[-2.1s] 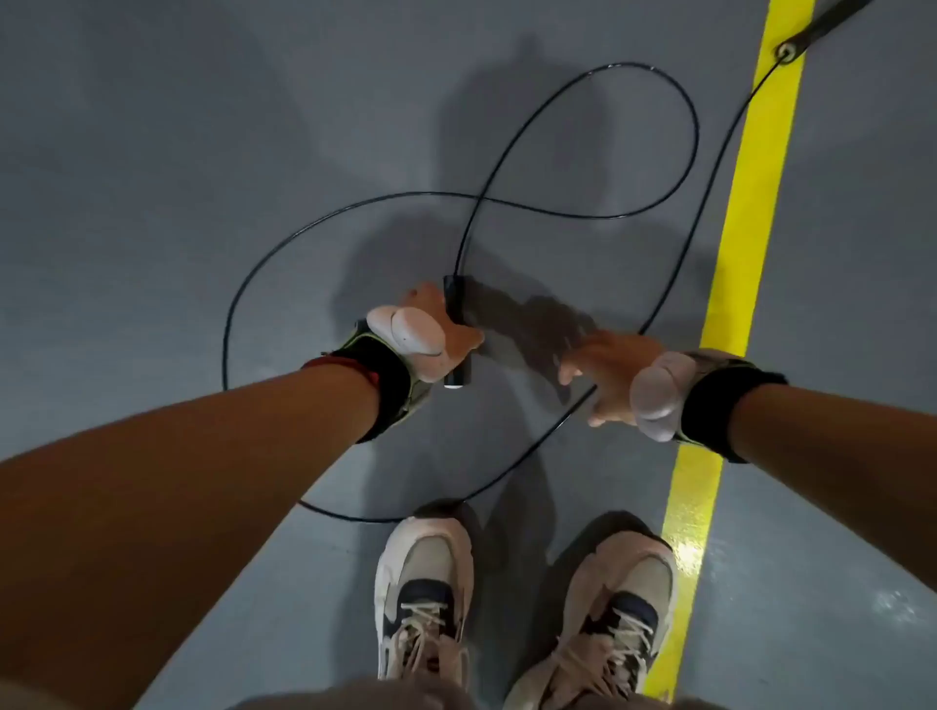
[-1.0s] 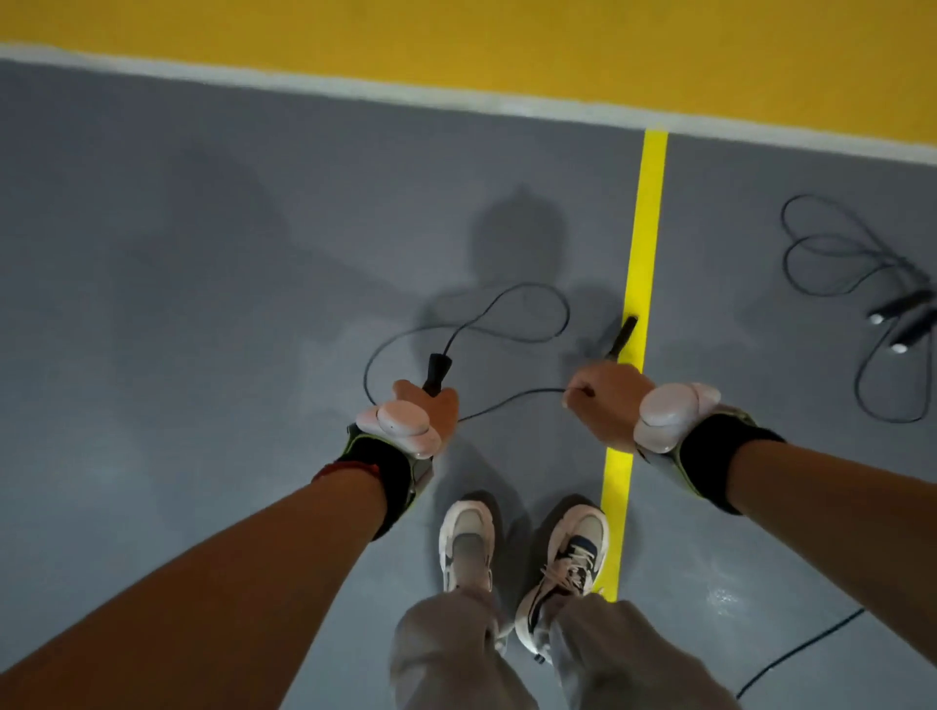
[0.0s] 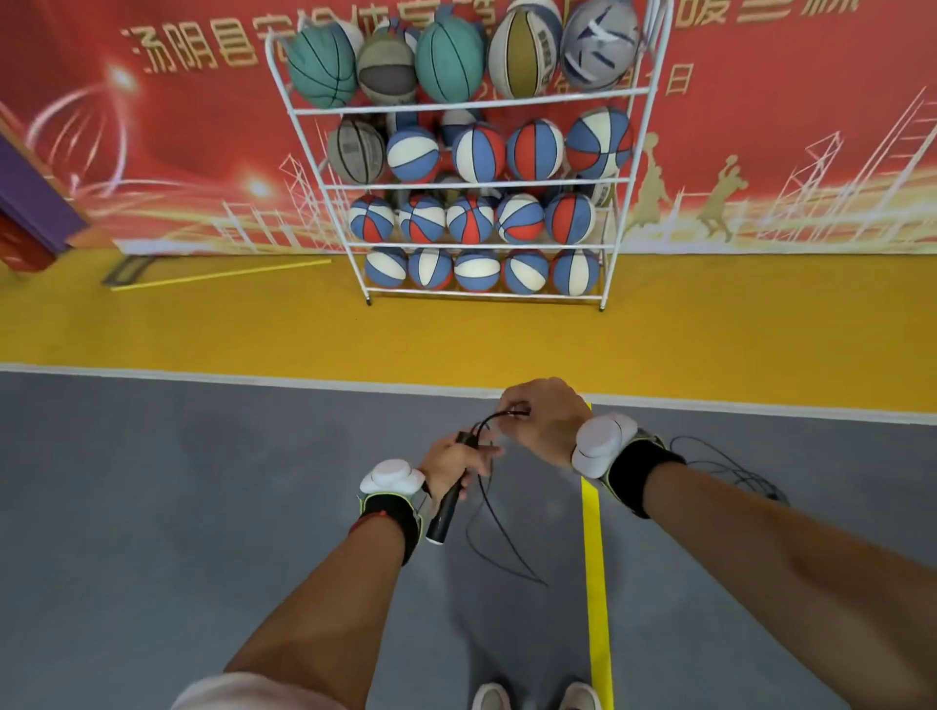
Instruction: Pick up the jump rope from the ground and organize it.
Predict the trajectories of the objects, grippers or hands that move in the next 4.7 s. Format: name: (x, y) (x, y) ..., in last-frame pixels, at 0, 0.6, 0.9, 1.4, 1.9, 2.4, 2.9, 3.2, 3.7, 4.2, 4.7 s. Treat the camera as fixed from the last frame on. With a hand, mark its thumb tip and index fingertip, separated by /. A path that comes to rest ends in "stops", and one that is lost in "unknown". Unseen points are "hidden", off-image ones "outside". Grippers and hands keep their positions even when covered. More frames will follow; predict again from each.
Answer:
black jump rope: (486, 490) (513, 442) (503, 431) (458, 451) (458, 428) (472, 407) (392, 394) (403, 406) (440, 334) (414, 267) (411, 216)
left hand: (485, 475)/(496, 451) (486, 399)/(475, 420) (485, 334)/(475, 354) (460, 407)/(464, 419) (442, 396)/(432, 417) (417, 349)/(421, 364) (409, 461)/(406, 475) (399, 403)/(383, 432) (376, 245)/(407, 260) outside outside
right hand: (498, 417)/(499, 426) (550, 314)/(547, 330) (515, 389)/(513, 391) (470, 325)/(462, 330) (496, 266)/(500, 286) (446, 313)/(446, 304) (505, 142)/(491, 150) (516, 185)/(504, 196) (505, 316)/(505, 327) (496, 353)/(488, 370) unknown

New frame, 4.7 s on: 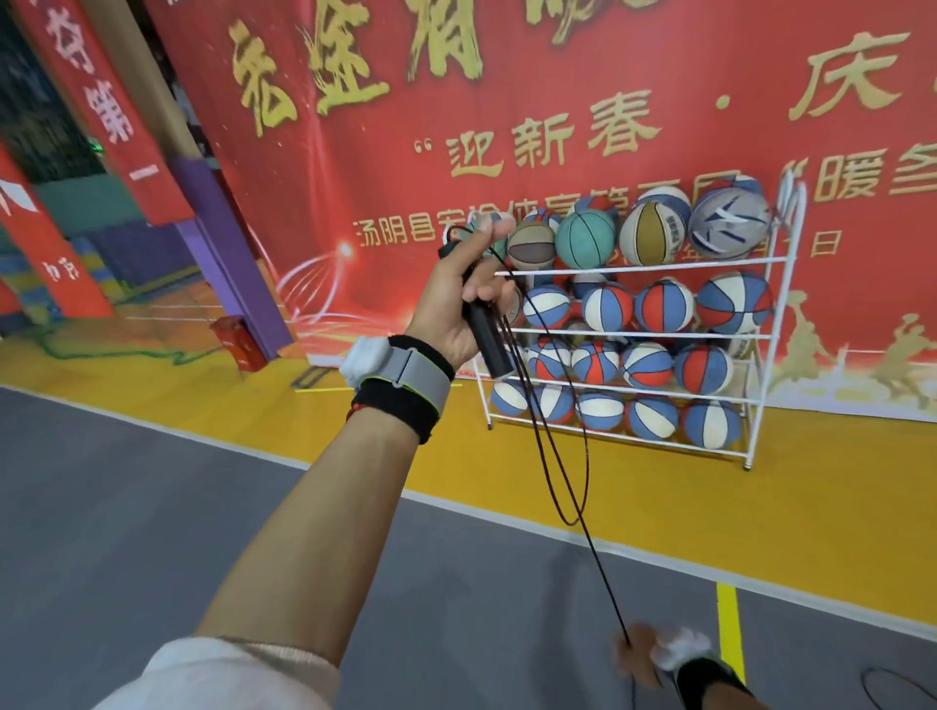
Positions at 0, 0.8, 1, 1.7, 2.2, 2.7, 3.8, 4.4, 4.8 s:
black jump rope: (542, 410) (521, 534) (530, 541) (551, 478) (523, 468) (515, 535) (522, 535) (515, 529) (518, 544)
left hand: (492, 226)/(515, 233) (523, 439)/(528, 457) (539, 463)/(546, 483) (534, 379)/(547, 378) (497, 388)/(511, 393) (490, 432)/(495, 432) (530, 450)/(524, 469) (503, 431)/(508, 471) (512, 440)/(510, 477)

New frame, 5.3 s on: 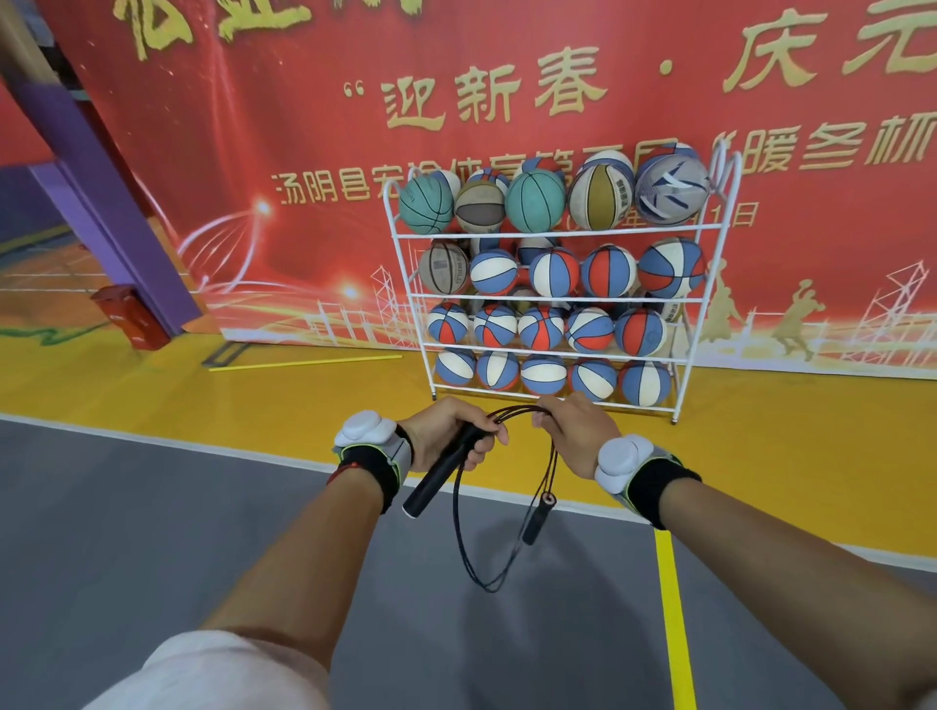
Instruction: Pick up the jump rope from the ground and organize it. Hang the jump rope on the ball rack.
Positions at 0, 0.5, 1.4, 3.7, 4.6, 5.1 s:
black jump rope: (498, 490) (547, 502) (673, 355) (709, 250) (701, 257) (700, 256)
left hand: (498, 432)/(506, 446) (560, 389)/(552, 415) (717, 229)/(704, 254) (719, 166)/(725, 170) (719, 180)/(716, 179) (719, 181)/(721, 181)
right hand: (541, 412)/(543, 419) (582, 414)/(565, 406) (739, 260)/(731, 273) (741, 183)/(738, 189) (728, 192)/(724, 193) (732, 199)/(725, 195)

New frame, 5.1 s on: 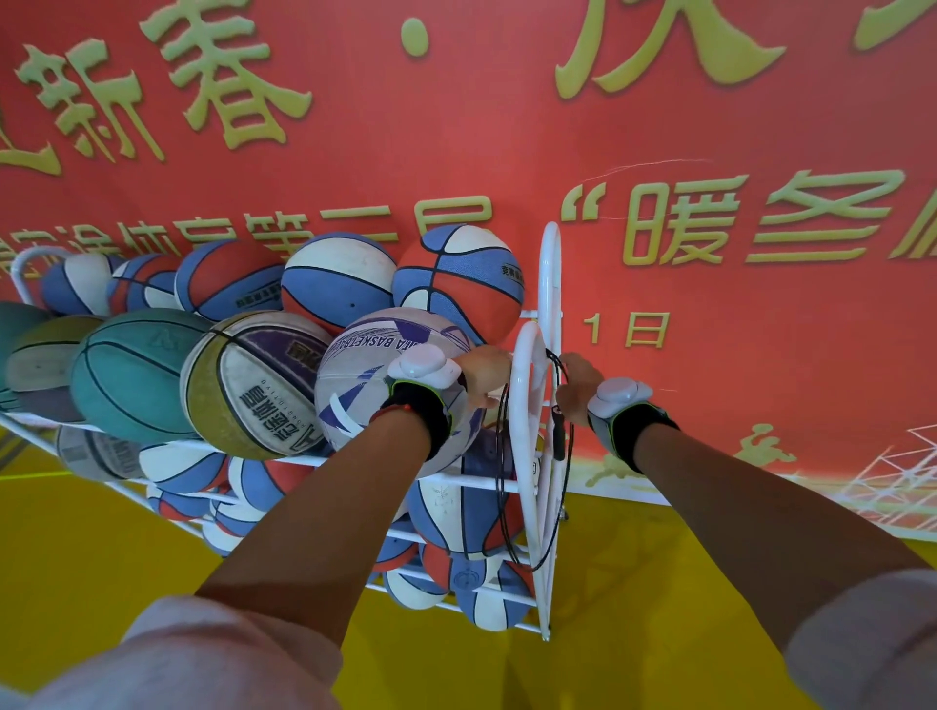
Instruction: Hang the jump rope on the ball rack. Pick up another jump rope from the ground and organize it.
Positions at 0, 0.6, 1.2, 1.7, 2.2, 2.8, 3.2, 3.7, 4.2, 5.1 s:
left hand: (513, 371)/(520, 368) (557, 309)/(558, 294) (713, 458)/(728, 451) outside outside unknown
right hand: (565, 389)/(559, 365) (605, 394)/(605, 380) (759, 521)/(750, 512) outside outside unknown

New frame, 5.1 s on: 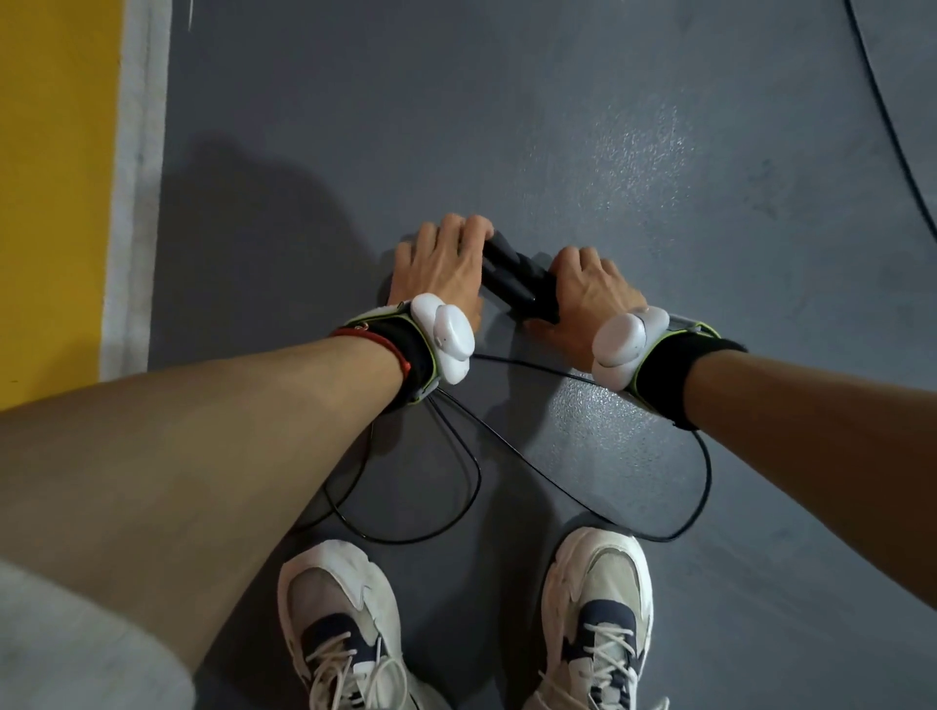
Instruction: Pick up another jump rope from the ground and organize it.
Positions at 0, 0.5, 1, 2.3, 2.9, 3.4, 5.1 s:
black jump rope: (505, 315) (470, 349) hidden hidden hidden hidden hidden
left hand: (465, 295)/(481, 240) (394, 332)/(343, 289) unknown
right hand: (533, 318)/(562, 276) (551, 332)/(550, 277) unknown

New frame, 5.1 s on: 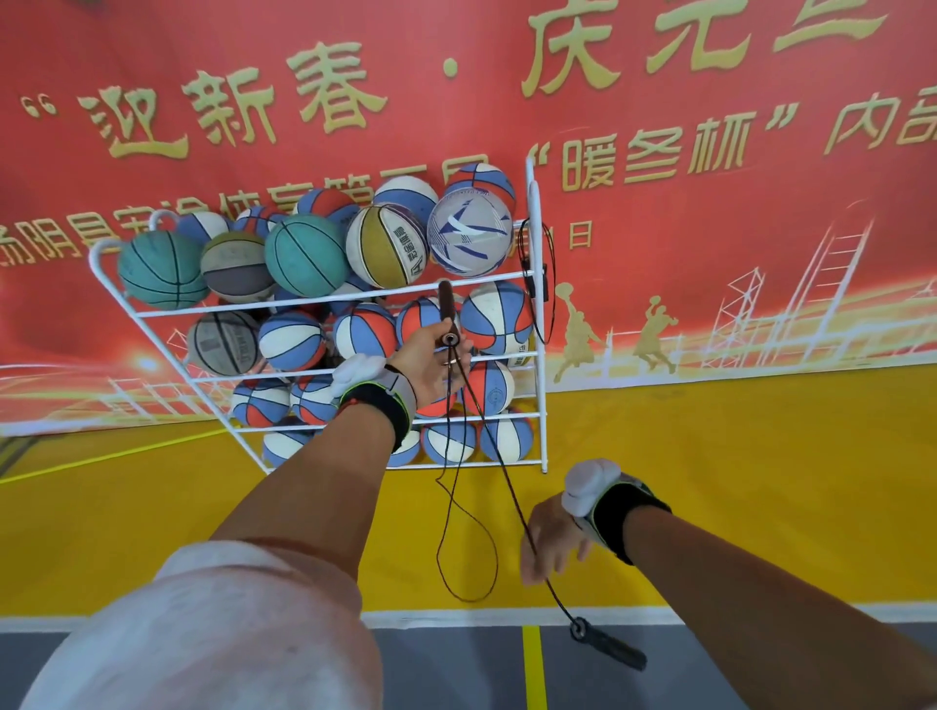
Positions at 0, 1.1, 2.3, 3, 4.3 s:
black jump rope: (476, 439) (484, 449) (513, 439) (482, 463) (478, 442)
left hand: (453, 324)/(462, 343) (471, 406)/(484, 426) (512, 358)/(514, 361) (469, 415)/(479, 419) (451, 370)/(460, 371)
right hand: (529, 568)/(523, 565) (466, 279)/(437, 274) (509, 377)/(502, 400) (490, 338)/(493, 375) (471, 368)/(469, 385)

